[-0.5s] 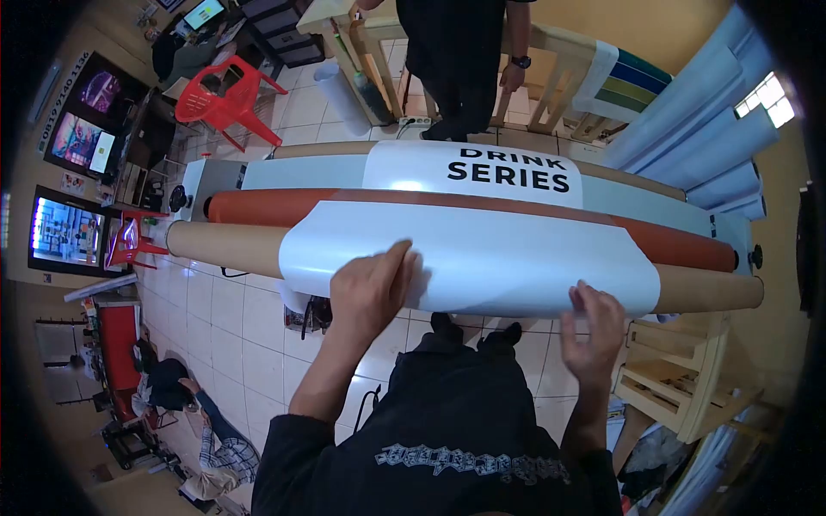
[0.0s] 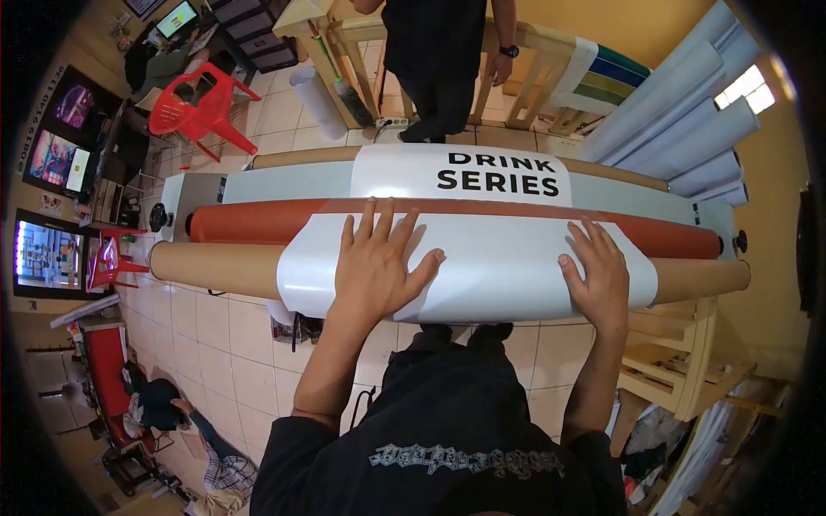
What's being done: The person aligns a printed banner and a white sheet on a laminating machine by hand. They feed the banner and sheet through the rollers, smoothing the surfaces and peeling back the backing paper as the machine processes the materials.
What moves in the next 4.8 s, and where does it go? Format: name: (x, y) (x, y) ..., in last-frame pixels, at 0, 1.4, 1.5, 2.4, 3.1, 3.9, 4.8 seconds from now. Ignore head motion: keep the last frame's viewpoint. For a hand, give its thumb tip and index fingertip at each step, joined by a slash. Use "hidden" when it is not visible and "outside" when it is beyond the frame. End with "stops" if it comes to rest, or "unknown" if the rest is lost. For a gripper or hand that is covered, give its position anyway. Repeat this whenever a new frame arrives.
white backing sheet: (467, 263) (497, 274) (496, 274) (489, 276) (488, 282) (482, 294) (479, 309)
printed Drink Series banner: (462, 174) (482, 181) (483, 180) (477, 180) (478, 180) (475, 182) (475, 186)
left hand: (434, 254)/(409, 214) (439, 308)/(417, 249) (435, 318)/(418, 251) (399, 323)/(410, 261) (397, 332)/(408, 274) (399, 348)/(409, 304) (402, 373)/(410, 346)
right hand: (566, 257)/(576, 229) (558, 317)/(580, 260) (558, 316)/(581, 262) (561, 327)/(579, 281) (565, 341)/(577, 298) (563, 356)/(572, 318) (558, 378)/(564, 346)

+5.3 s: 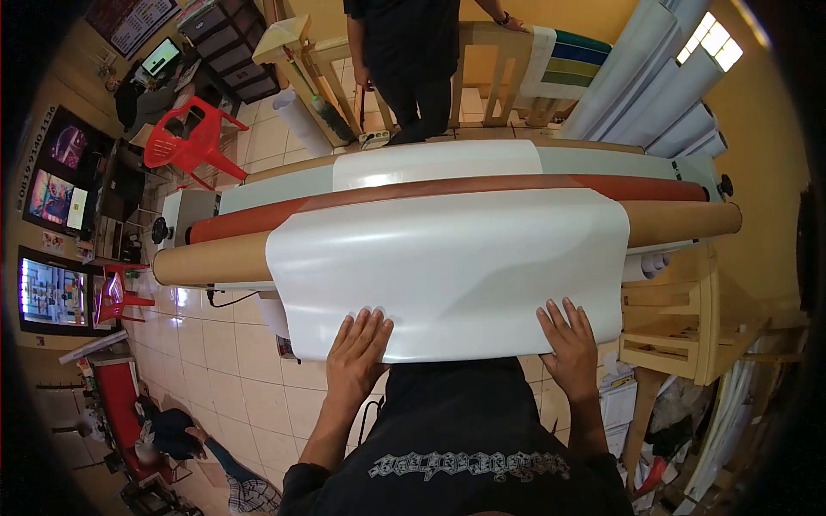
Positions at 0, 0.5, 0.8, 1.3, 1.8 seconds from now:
white backing sheet: (450, 273) (450, 278) (452, 280) (452, 292) (481, 386)
printed Drink Series banner: (438, 161) (440, 160) (443, 159) (442, 164) (457, 297)
left hand: (383, 359)/(389, 320) (385, 370)/(392, 334) (387, 375)/(395, 343) (394, 393)/(398, 363) (422, 427)/(429, 407)
right hand: (540, 348)/(540, 311) (542, 362)/(537, 325) (541, 371)/(537, 332) (538, 384)/(534, 351) (557, 410)/(550, 393)

